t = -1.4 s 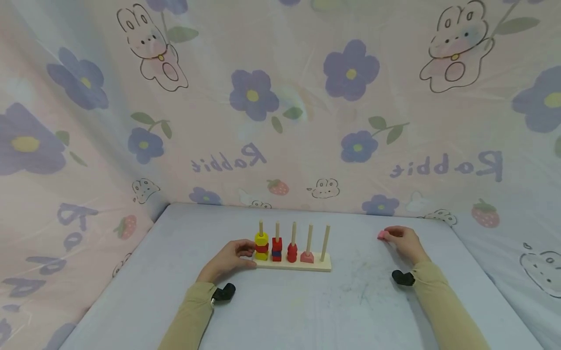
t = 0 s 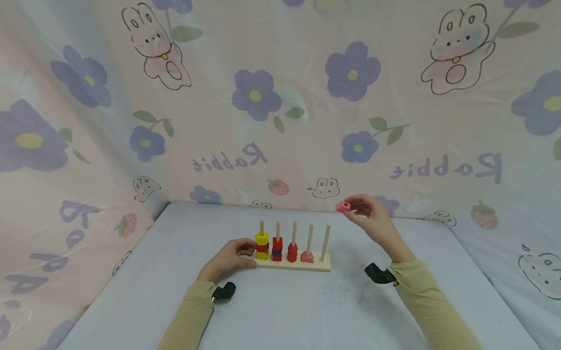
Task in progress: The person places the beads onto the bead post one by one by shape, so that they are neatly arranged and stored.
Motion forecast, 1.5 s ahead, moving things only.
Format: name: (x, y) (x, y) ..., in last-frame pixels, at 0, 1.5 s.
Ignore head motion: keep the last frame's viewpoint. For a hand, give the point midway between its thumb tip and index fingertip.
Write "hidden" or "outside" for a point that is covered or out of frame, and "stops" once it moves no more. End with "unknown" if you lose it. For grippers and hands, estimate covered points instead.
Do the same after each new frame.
pink triangular bead: (343, 207) (306, 252)
right hand: (348, 208) (313, 254)

